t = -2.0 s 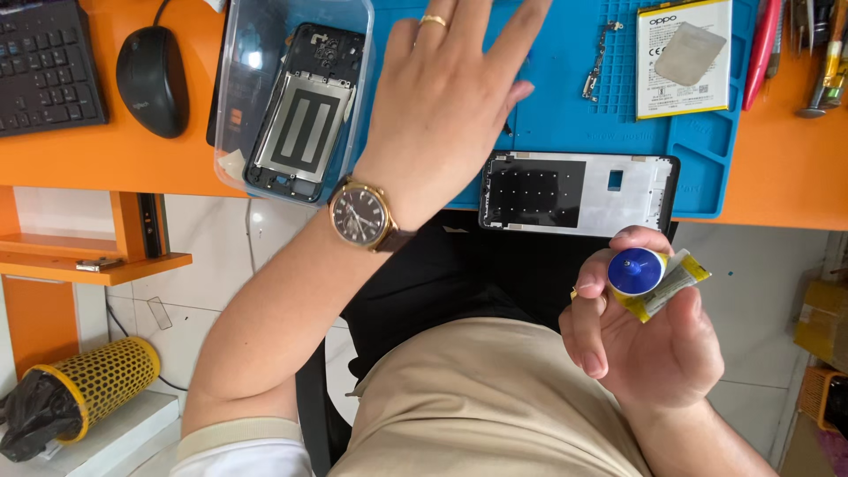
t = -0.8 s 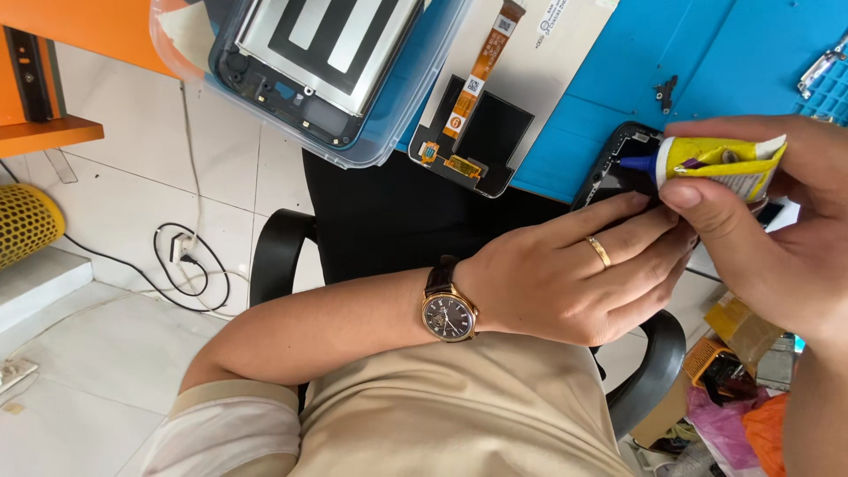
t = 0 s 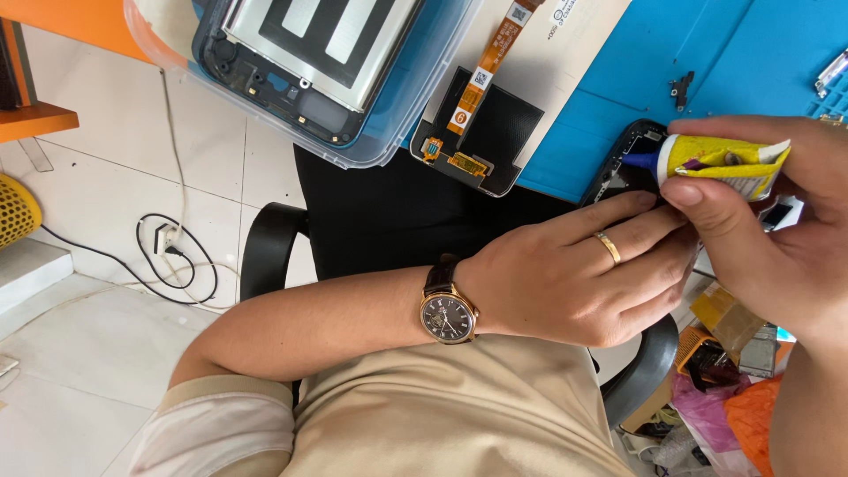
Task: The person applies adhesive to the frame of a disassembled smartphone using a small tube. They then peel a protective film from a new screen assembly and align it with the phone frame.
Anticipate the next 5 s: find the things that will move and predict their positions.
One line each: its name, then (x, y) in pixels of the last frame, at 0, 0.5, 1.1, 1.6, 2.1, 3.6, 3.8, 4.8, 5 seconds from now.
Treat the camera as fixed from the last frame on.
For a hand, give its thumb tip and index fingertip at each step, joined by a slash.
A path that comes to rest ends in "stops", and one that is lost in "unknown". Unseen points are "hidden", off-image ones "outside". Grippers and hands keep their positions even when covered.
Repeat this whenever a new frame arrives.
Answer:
yellow glue tube with blue nozzle: (713, 163) (720, 158) (733, 147) (737, 144) (742, 142) (736, 179) (740, 185) (779, 209) (788, 214)
black and silver phone frame: (681, 196) (683, 195) (686, 194) (688, 195) (689, 195) (690, 194) (690, 195) (699, 197) (704, 198)
right hand: (674, 176)/(682, 136) (679, 173)/(688, 130) (689, 157)/(707, 118) (696, 159)/(719, 113) (701, 152)/(720, 113) (712, 190)/(759, 136) (722, 192)/(766, 142) (765, 214)/(803, 174) (771, 215)/(807, 178)

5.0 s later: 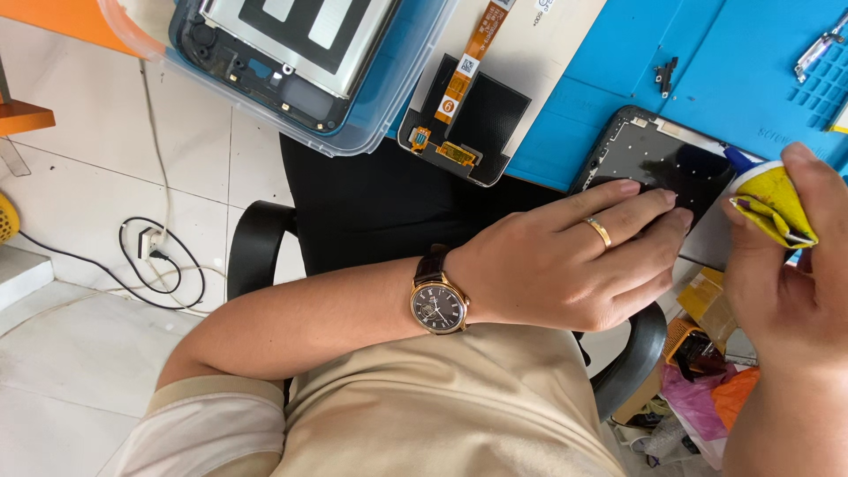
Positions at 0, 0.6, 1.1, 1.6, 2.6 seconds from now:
yellow glue tube with blue nozzle: (770, 200) (782, 209) (775, 202) (781, 208) (786, 209)
right hand: (754, 202)/(788, 165) (748, 220)/(796, 173) (744, 213)/(794, 168) (744, 221)/(795, 173) (753, 222)/(804, 175)

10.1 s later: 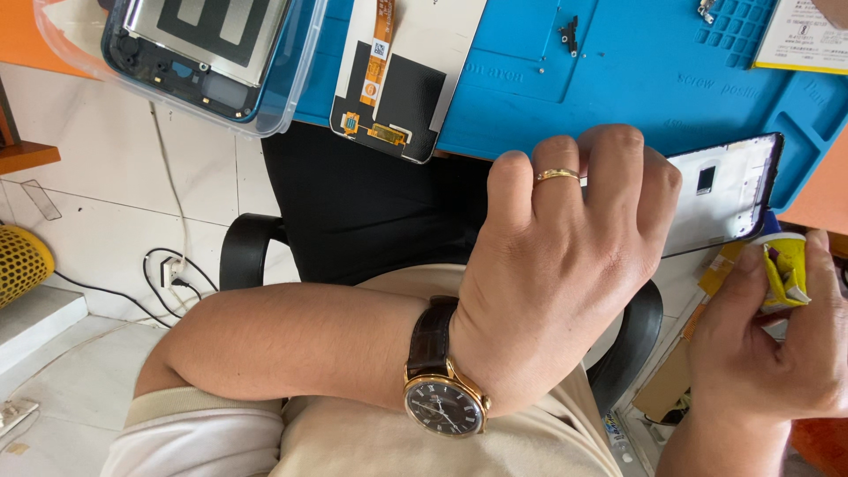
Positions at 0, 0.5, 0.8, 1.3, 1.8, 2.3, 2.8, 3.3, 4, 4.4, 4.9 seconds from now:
yellow glue tube with blue nozzle: (782, 266) (777, 282) (818, 354) (840, 257) (758, 218) (723, 172) (645, 148) (641, 140) (645, 142) (639, 146) (630, 165)
black and silver phone frame: (681, 200) (682, 202) (689, 197) (708, 279) (656, 330) (607, 196) (582, 167) (575, 165) (574, 164) (572, 159) (569, 152)
left hand: (607, 168)/(613, 191) (605, 169)/(614, 194) (602, 159)/(612, 199) outside/(664, 308) (636, 401)/(646, 360) (602, 233)/(575, 235) (612, 205)/(572, 216) (601, 201)/(572, 216) (605, 196)/(572, 218) (605, 196)/(576, 212) (609, 199)/(588, 199)
right hand: (762, 257)/(821, 247) (761, 269)/(806, 265) (794, 363)/(824, 309) outside/(837, 216) (814, 251)/(687, 204) (680, 198)/(678, 157) (608, 175)/(627, 113) (606, 162)/(623, 105) (610, 163)/(632, 103) (613, 164)/(636, 104) (612, 194)/(647, 122)

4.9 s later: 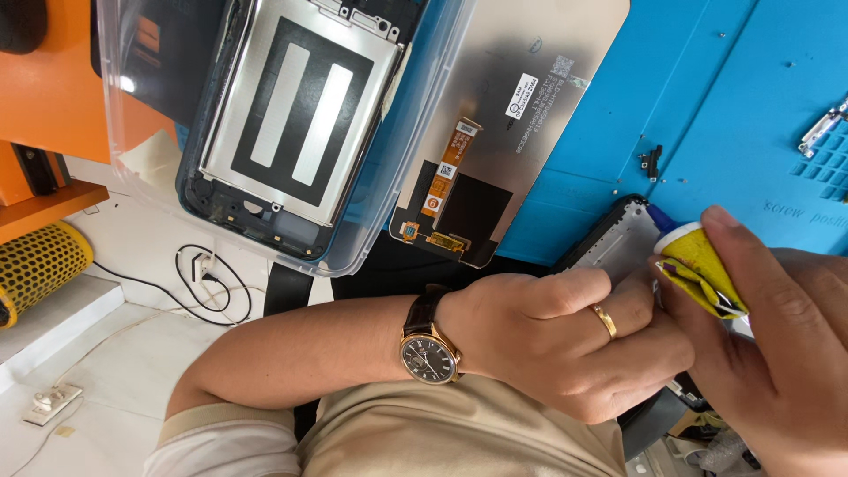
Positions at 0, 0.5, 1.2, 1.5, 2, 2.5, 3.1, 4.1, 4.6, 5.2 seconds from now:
yellow glue tube with blue nozzle: (696, 265) (698, 277) (714, 294) (758, 308) (722, 302) (717, 302) (717, 314) (728, 328) (736, 335) (747, 347)
black and silver phone frame: (641, 285) (639, 284) (657, 300) (671, 308) (667, 298) (660, 298) (667, 304) (681, 316) stops
left hand: (690, 364)/(658, 331) (687, 367)/(653, 333) (683, 373)/(641, 345) (687, 373)/(644, 342) (685, 367)/(643, 339) (685, 365)/(642, 344) (677, 372)/(633, 346) (676, 360)/(634, 342) (679, 350)/(634, 342) (675, 335)/(643, 340)
right hand: (673, 290)/(718, 223) (675, 299)/(726, 236) (692, 310)/(741, 260) (711, 325)/(778, 263) (686, 314)/(738, 258) (693, 316)/(736, 259) (694, 331)/(739, 279) (705, 344)/(750, 297) (711, 352)/(761, 306) (720, 358)/(773, 317)

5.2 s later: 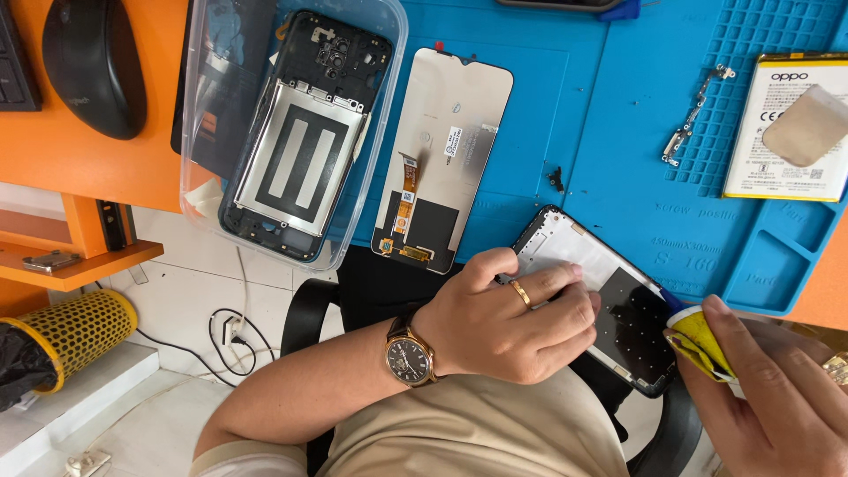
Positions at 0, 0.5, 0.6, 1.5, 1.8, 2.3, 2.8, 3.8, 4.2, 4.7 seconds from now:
yellow glue tube with blue nozzle: (698, 341) (706, 348) (709, 351) (718, 359) (724, 363) (731, 370) (741, 378) (807, 324) (722, 288) (701, 278)
black and silver phone frame: (599, 299) (600, 301) (600, 301) (603, 301) (601, 297) (602, 299) (604, 298) (551, 279) (551, 301) (560, 308)
left hand: (592, 308)/(578, 322) (597, 302)/(564, 329) (596, 303)/(563, 330) (600, 308)/(569, 327) (599, 305)/(573, 321) (597, 312)/(577, 318) (597, 314)/(583, 315) (553, 288)/(534, 318) (564, 309)/(545, 313) (578, 325)/(556, 323)
right hand: (680, 356)/(712, 309) (689, 358)/(724, 317) (691, 357)/(725, 320) (703, 369)/(737, 328) (704, 372)/(740, 333) (711, 379)/(748, 340) (716, 384)/(757, 345) (783, 331)/(794, 290) (684, 297)/(711, 262) (667, 282)/(694, 250)

